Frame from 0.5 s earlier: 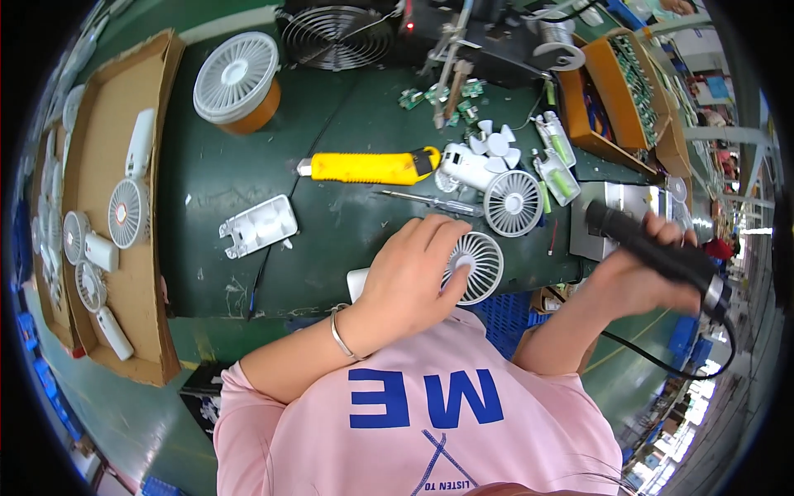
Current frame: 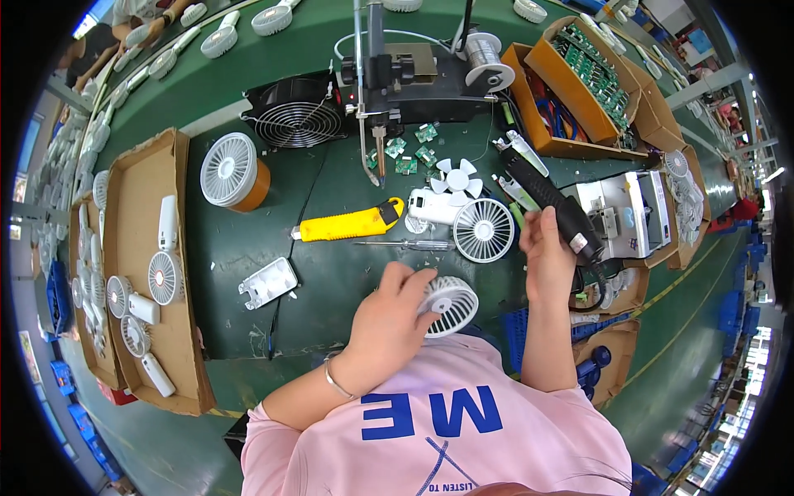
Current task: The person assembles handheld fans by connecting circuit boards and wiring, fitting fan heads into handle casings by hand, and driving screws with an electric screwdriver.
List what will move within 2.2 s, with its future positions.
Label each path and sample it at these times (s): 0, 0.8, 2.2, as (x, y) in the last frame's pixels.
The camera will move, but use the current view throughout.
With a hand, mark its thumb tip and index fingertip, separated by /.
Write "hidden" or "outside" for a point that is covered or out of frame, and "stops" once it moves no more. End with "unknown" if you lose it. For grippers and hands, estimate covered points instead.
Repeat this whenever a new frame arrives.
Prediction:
white handheld fan body: (440, 309) (397, 316) (402, 333)
white fan blade: (457, 180) (435, 258) (404, 302)
left hand: (433, 320)/(428, 275) (368, 280)/(389, 267) (413, 376)/(426, 345)
right hand: (552, 211)/(541, 205) (449, 266)/(444, 233) (472, 271)/(511, 204)

